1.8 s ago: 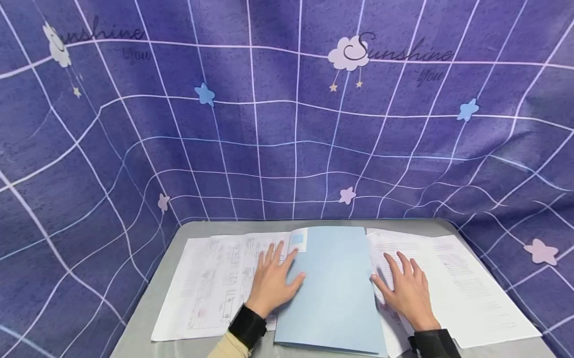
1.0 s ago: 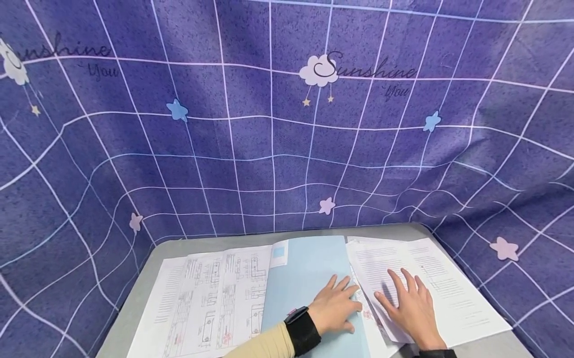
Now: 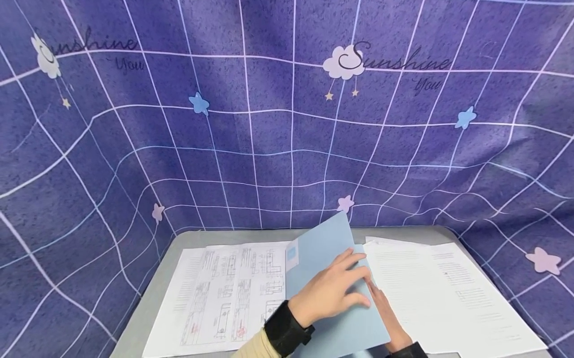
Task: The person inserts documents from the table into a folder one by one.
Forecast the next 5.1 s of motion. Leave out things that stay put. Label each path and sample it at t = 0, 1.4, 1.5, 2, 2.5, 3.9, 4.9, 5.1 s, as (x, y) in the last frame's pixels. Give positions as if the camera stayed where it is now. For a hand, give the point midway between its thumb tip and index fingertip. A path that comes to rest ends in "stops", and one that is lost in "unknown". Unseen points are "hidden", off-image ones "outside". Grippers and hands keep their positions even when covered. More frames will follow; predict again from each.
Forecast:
light blue folder: (330, 290) (290, 302) stops
left hand: (363, 294) (199, 290) (195, 295) (195, 310) (199, 314) (290, 296) stops
right hand: (347, 293) (339, 302) stops

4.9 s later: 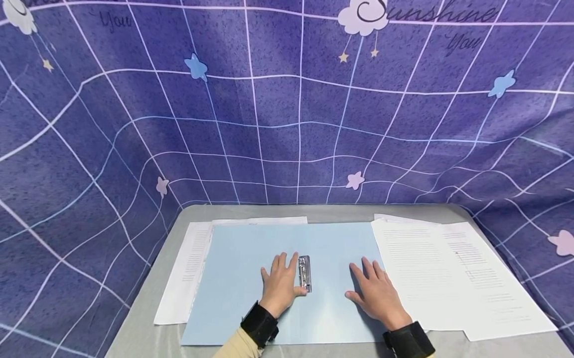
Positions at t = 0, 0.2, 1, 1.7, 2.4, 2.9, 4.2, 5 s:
left hand: (296, 273) (297, 273) (298, 283) (296, 267) (296, 245) (296, 244) (290, 283) (291, 290)

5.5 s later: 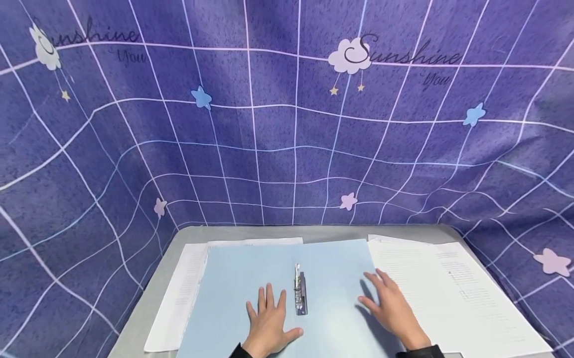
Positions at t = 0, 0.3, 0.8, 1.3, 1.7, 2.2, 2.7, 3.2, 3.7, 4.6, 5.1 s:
white printed text sheet: (414, 293) (414, 293) (414, 293) (414, 293) (417, 293) (418, 291) (418, 290) (425, 287) (433, 284) (421, 281) (393, 283)
right hand: (357, 286) (398, 281) (428, 294) (429, 299) (430, 298) (458, 301) (453, 297) (463, 286) (478, 282) (469, 278) (435, 277)

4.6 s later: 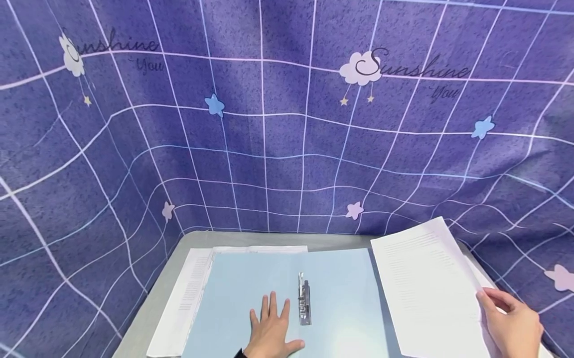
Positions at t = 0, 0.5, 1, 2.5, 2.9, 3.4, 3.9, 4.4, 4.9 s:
white printed text sheet: (430, 292) (401, 293) (371, 295) (346, 299) stops
right hand: (479, 291) (444, 289) (408, 288) (382, 296) (379, 299) (379, 303) (378, 303) (377, 302) (382, 306)

